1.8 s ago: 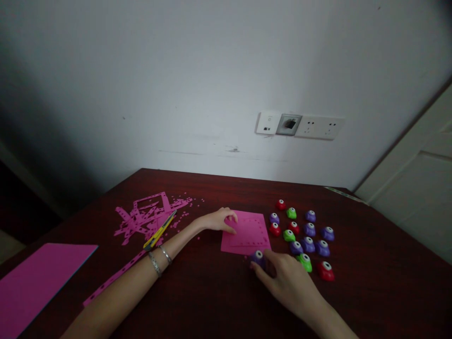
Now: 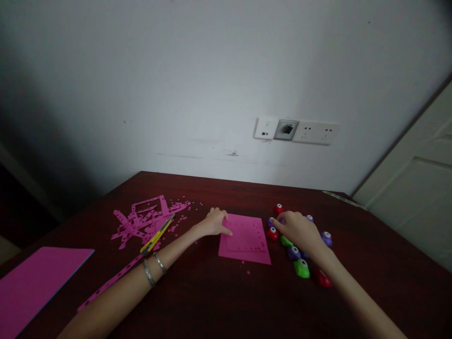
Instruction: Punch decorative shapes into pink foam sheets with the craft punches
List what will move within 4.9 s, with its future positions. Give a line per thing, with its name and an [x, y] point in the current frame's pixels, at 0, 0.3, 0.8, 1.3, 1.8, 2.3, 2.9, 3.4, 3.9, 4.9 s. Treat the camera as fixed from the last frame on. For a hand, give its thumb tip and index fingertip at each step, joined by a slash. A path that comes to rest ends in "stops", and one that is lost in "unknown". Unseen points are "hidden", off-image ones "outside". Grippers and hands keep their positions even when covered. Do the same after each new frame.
pink sheet with punched border: [245, 235] [246, 235] [248, 221] [246, 212] [256, 195] [253, 196] [255, 225] [250, 213] [250, 212] [251, 216]
left hand: [234, 237]/[227, 223] [233, 237]/[229, 223] [234, 211]/[230, 210] [231, 203]/[228, 202] [240, 211]/[240, 207] [248, 216]/[246, 217] [240, 204]/[241, 214] [239, 204]/[241, 206] [241, 209]/[239, 204] [238, 207]/[240, 209]
right hand: [273, 219]/[279, 227] [267, 217]/[272, 226] [268, 210]/[266, 206] [261, 214]/[262, 217] [271, 204]/[272, 205] [269, 205]/[270, 205] [270, 211]/[268, 209] [270, 204]/[266, 204] [267, 204]/[266, 206] [263, 210]/[265, 211]

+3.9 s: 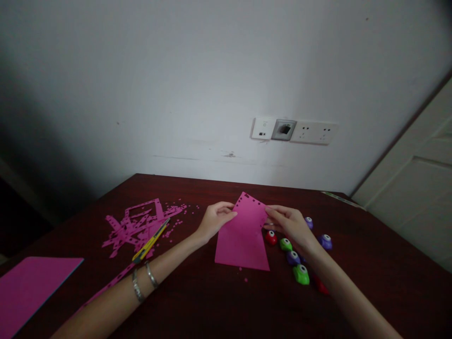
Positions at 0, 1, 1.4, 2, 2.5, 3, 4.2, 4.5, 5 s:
pink sheet with punched border: [246, 217] [248, 221] [248, 223] [247, 220] [248, 220] [251, 205] [247, 220] [246, 218] [246, 222]
left hand: [237, 214]/[236, 208] [234, 212]/[237, 213] [236, 214]/[238, 215] [233, 212]/[235, 213] [233, 214]/[234, 216] [227, 203]/[229, 215] [235, 213]/[234, 215] stops
right hand: [264, 209]/[263, 211] [260, 215]/[262, 215] [259, 219]/[263, 221] [264, 222]/[265, 221] [265, 219]/[265, 216] [269, 212]/[268, 211] [261, 218]/[258, 222] [262, 217]/[261, 211] [264, 218]/[261, 211]

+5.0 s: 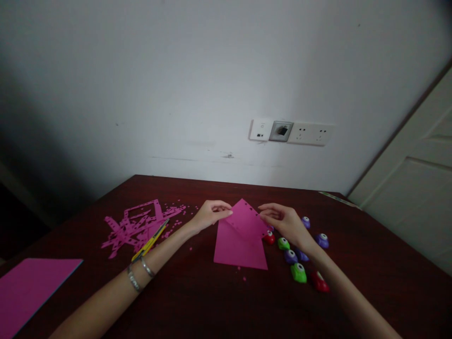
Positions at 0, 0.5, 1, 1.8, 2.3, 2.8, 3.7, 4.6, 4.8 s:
pink sheet with punched border: [244, 222] [238, 205] [240, 209] [240, 239] stops
bunch of colorful craft punches: [292, 244] [292, 244] [292, 244] [292, 244] [292, 244] [299, 244] [277, 213] [235, 188] [234, 188]
left hand: [232, 213]/[233, 211] [223, 200]/[223, 203] [224, 203]/[224, 204] [225, 230]/[223, 232] [237, 233]/[236, 217] [285, 268]/[272, 217] [272, 231]/[272, 196] [233, 198]/[234, 183] [230, 195]/[227, 182]
right hand: [262, 218]/[259, 211] [265, 209]/[262, 207] [260, 212]/[259, 214] [256, 233]/[256, 237] [289, 232]/[292, 212] [305, 277]/[328, 240] [275, 228]/[286, 197] [233, 200]/[242, 178] [233, 199]/[241, 177]

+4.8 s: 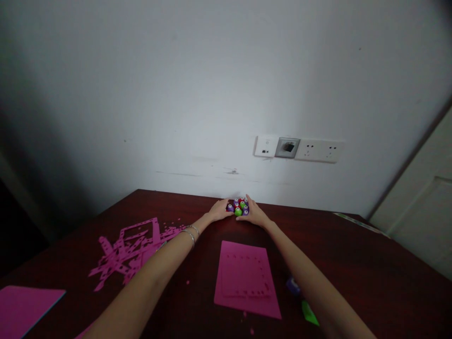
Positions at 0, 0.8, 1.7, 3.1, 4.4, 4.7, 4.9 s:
pink sheet with punched border: [246, 275] [246, 275] [246, 275] [237, 274] [287, 260] [292, 260] [293, 262]
plain pink square sheet: [246, 301] [246, 301] [246, 301] [246, 301] [245, 279] stops
green craft punch: [309, 314] [313, 314] [257, 215] [260, 223] stops
purple craft punch: [293, 287] [296, 287] [251, 214] hidden hidden hidden hidden
left hand: [234, 215]/[232, 200] [224, 217]/[220, 208] [231, 219]/[231, 217] [223, 259]/[220, 255] [243, 266]/[244, 244] [243, 267]/[238, 252] [242, 267]/[235, 251]
right hand: [237, 219]/[246, 195] [300, 316]/[293, 277] [249, 219]/[249, 212] [247, 256]/[247, 258] [302, 260]/[301, 260] [306, 261]/[305, 261] [306, 260]/[305, 260]

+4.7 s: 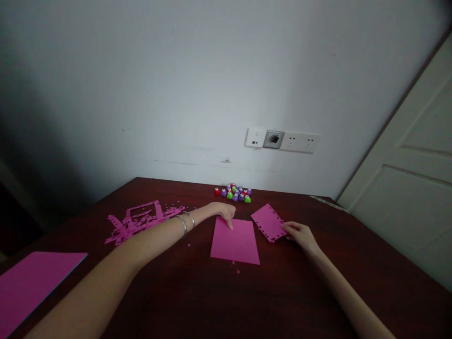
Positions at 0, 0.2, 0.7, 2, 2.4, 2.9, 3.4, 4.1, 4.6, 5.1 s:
pink sheet with punched border: [269, 222] [270, 223] [268, 223] [263, 255] [263, 255] [263, 255] [263, 255] [263, 255] [263, 255] [261, 241]
plain pink square sheet: [235, 240] [235, 239] [220, 242] [216, 216] [251, 221] [267, 220] [251, 221] [237, 234] stops
left hand: [233, 232]/[229, 223] [232, 233]/[227, 222] [218, 230]/[218, 226] [211, 203]/[215, 200] [234, 198]/[238, 194] [230, 296]/[240, 263] [204, 216]/[207, 202] [222, 231]/[222, 220] [222, 226]/[224, 216] [220, 221]/[227, 215]
right hand: [280, 226]/[280, 227] [281, 226]/[281, 227] [280, 226]/[280, 227] [263, 221]/[255, 218] [264, 224]/[261, 223] [278, 226]/[276, 223] [262, 230]/[261, 228] [253, 240]/[251, 235] [253, 234]/[250, 228] [254, 234]/[252, 230]

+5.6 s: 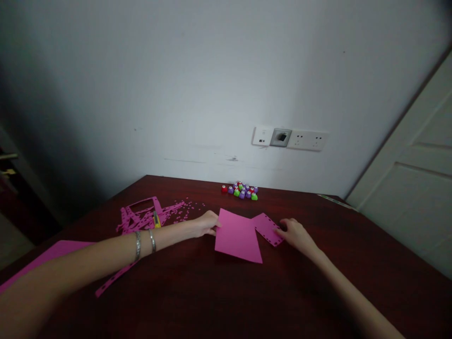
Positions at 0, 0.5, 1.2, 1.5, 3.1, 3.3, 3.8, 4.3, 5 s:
pink sheet with punched border: [268, 229] [271, 229] [271, 232] [255, 274] [249, 280] [249, 280] [249, 280] [259, 279] [253, 285]
plain pink square sheet: [237, 236] [240, 239] [242, 228] [248, 228] stops
yellow utility knife: [157, 221] [157, 221] [157, 221] [157, 221] hidden [156, 230] [251, 218] [269, 234] [279, 246]
left hand: [221, 228]/[225, 226] [223, 231]/[227, 226] [231, 220]/[233, 218] [235, 223]/[230, 209] unknown
right hand: [277, 227]/[278, 225] [277, 229]/[280, 229] [277, 228]/[277, 232] [258, 262]/[257, 263] [249, 252]/[255, 261] [251, 250]/[256, 260] [254, 224]/[249, 214] [269, 237]/[263, 230] [278, 247]/[272, 247]

